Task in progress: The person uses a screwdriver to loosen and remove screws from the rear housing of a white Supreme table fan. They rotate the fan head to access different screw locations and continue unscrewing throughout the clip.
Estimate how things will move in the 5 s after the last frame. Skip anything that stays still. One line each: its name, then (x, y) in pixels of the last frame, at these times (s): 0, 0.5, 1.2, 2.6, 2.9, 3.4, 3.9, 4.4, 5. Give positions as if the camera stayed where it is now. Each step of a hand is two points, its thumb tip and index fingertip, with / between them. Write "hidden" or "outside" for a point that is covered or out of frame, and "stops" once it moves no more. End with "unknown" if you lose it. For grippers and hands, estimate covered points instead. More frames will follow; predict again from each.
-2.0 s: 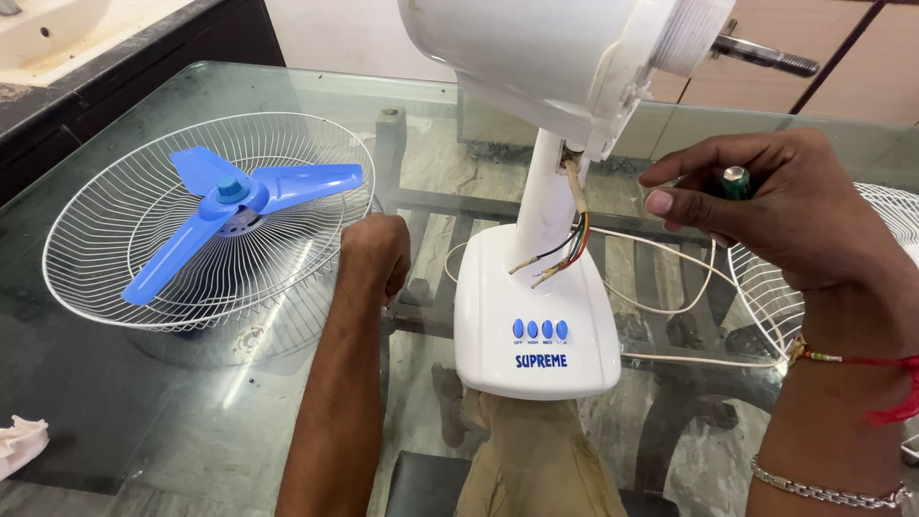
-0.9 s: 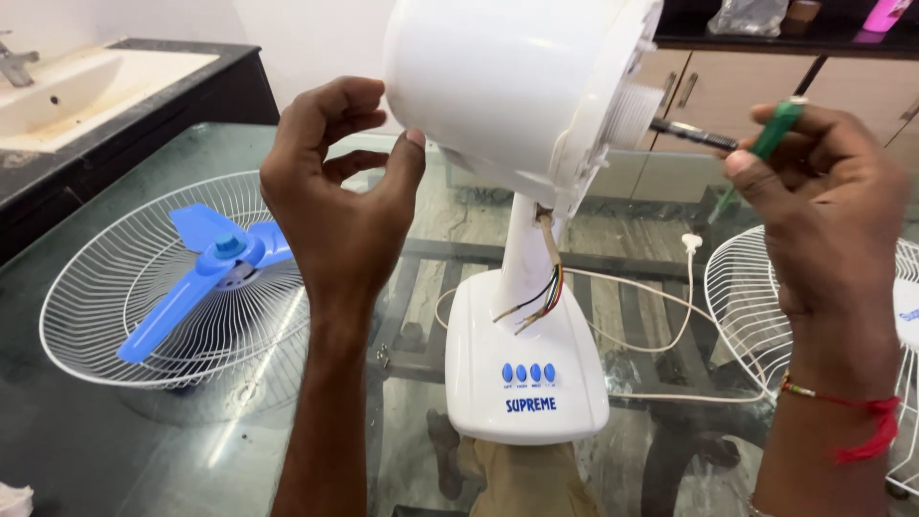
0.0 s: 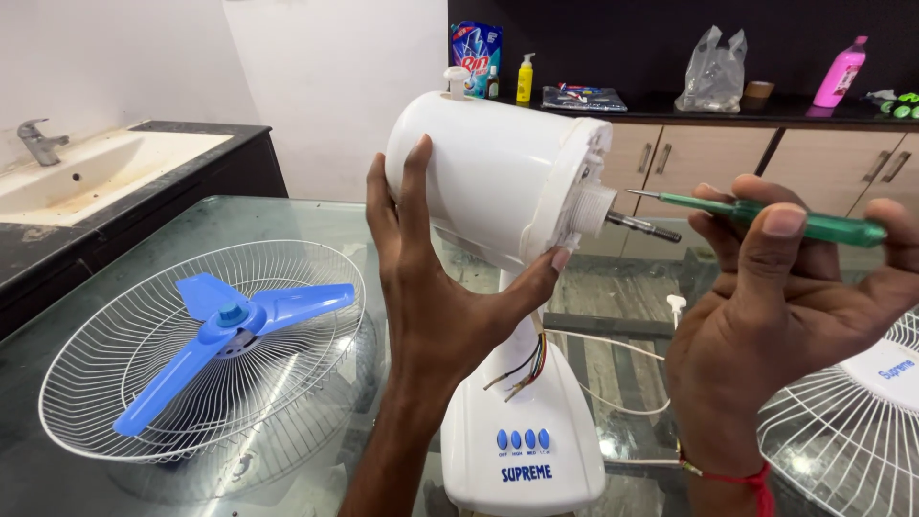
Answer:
green-handled screwdriver: (761, 215) (756, 218) (740, 221) (740, 233) (736, 240) (738, 242) (746, 227) (728, 230) (737, 226)
white Supreme table fan: (514, 218) (522, 220) (538, 226) (539, 222) (533, 228) stops
left hand: (557, 264)/(419, 140) (538, 262)/(440, 133) (548, 269)/(451, 135) (572, 291)/(452, 135) (566, 291)/(454, 144) (564, 281)/(460, 142) (568, 293)/(458, 146) (565, 290)/(448, 145) (565, 297)/(450, 147)
right hand: (767, 237)/(855, 218) (759, 232)/(876, 231) (745, 229)/(871, 247) (712, 241)/(867, 291) (716, 239)/(850, 277) (719, 228)/(810, 243) (740, 224)/(841, 247) (744, 244)/(837, 279) (768, 252)/(835, 268)

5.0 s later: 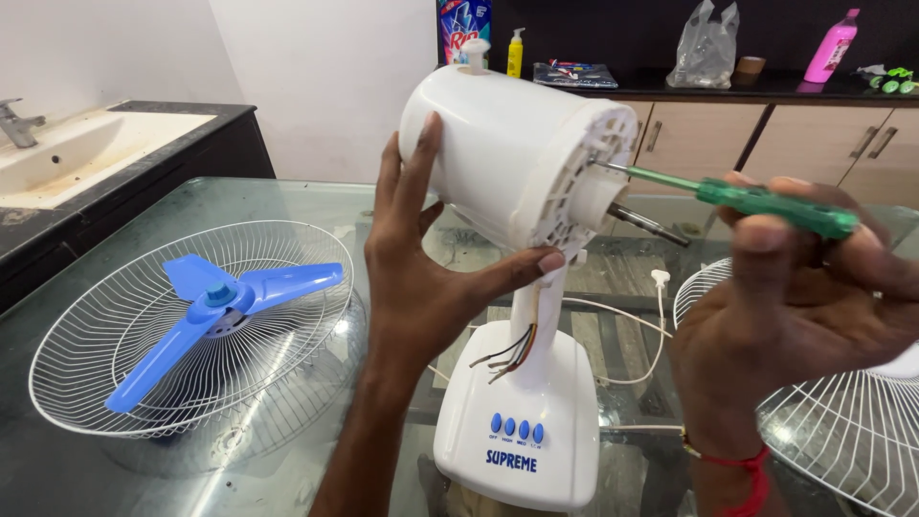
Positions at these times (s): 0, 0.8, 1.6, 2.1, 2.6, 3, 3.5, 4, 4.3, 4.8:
right hand: (763, 222)/(831, 238) (766, 218)/(831, 236) (774, 226)/(838, 244) (779, 219)/(847, 238) (777, 216)/(843, 229) (777, 224)/(856, 243) (764, 219)/(843, 248) (757, 227)/(848, 253) (756, 229)/(891, 233) (746, 219)/(847, 237)

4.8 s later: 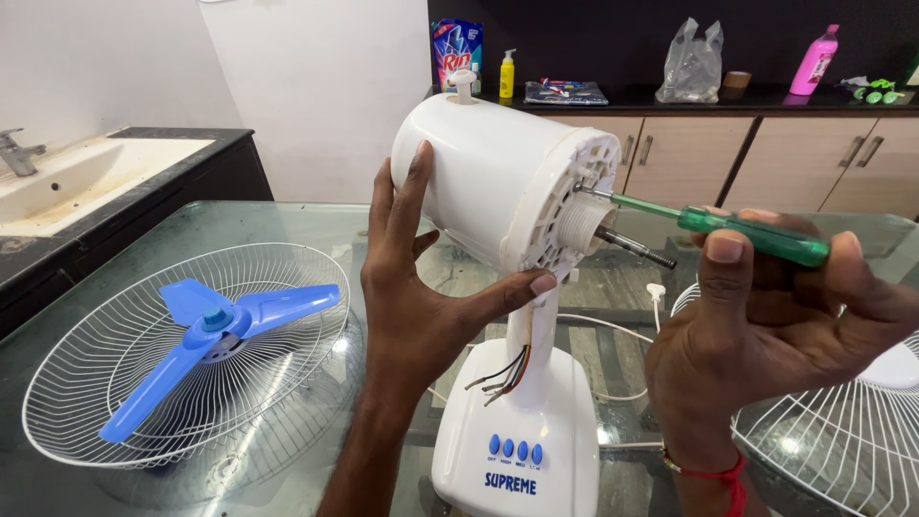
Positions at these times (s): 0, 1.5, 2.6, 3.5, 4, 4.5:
right hand: (724, 239)/(821, 255) (738, 248)/(808, 219) (742, 245)/(791, 206) (747, 239)/(781, 218) (730, 215)/(739, 207) (692, 215)/(742, 187)

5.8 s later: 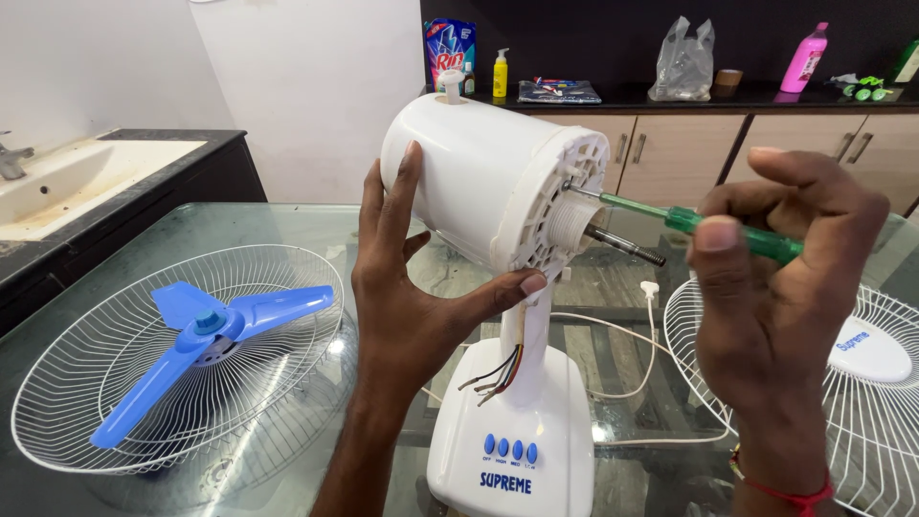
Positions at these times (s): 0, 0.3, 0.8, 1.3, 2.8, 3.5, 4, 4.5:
right hand: (698, 225)/(765, 177) (695, 219)/(759, 179) (676, 233)/(763, 186) (674, 230)/(765, 185) (696, 223)/(760, 171) (668, 240)/(765, 190) (678, 225)/(768, 186) (672, 231)/(768, 172)

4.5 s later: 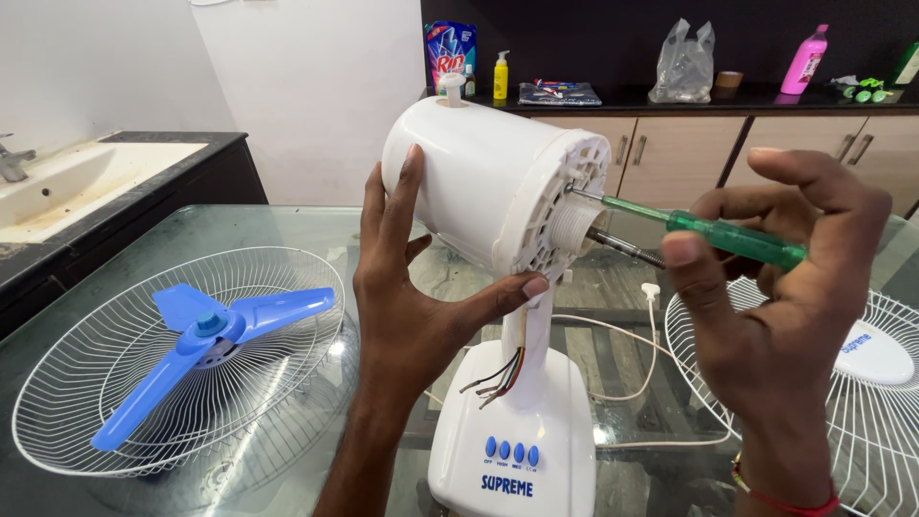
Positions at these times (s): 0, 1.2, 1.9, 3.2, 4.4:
right hand: (671, 232)/(766, 174) (676, 219)/(758, 182) (670, 238)/(758, 187) (670, 222)/(761, 191) (650, 241)/(738, 199)

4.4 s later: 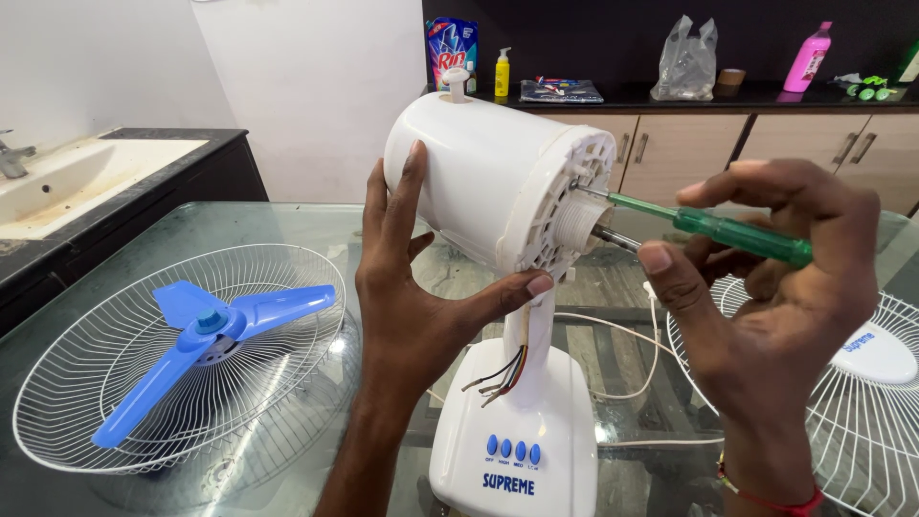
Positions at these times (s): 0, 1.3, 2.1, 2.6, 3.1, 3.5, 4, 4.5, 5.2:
green-handled screwdriver: (698, 223) (813, 216) (647, 229) (660, 215) (634, 204) (682, 222) (748, 285) (736, 352) (654, 352)
white Supreme table fan: (508, 225) (510, 225) (507, 224) (508, 226) (508, 225) (509, 226) (504, 231) (498, 242) (498, 242)
small metal screw: (579, 185) (577, 187) (578, 188) (590, 191) (602, 195) (611, 197) (663, 251) (632, 339) hidden
left hand: (543, 294)/(421, 148) (543, 298)/(420, 149) (546, 295)/(417, 144) (544, 298)/(416, 149) (546, 300)/(418, 147) (544, 301)/(419, 148) (547, 297)/(412, 159) (576, 351)/(554, 322) (551, 383)/(564, 370)
right hand: (656, 240)/(745, 197) (784, 223)/(822, 183) (590, 215)/(603, 195) (575, 195)/(601, 182) (572, 208)/(602, 200) (626, 205)/(640, 218) (679, 254)/(691, 257) (644, 346)/(648, 341) (575, 357)/(575, 350)

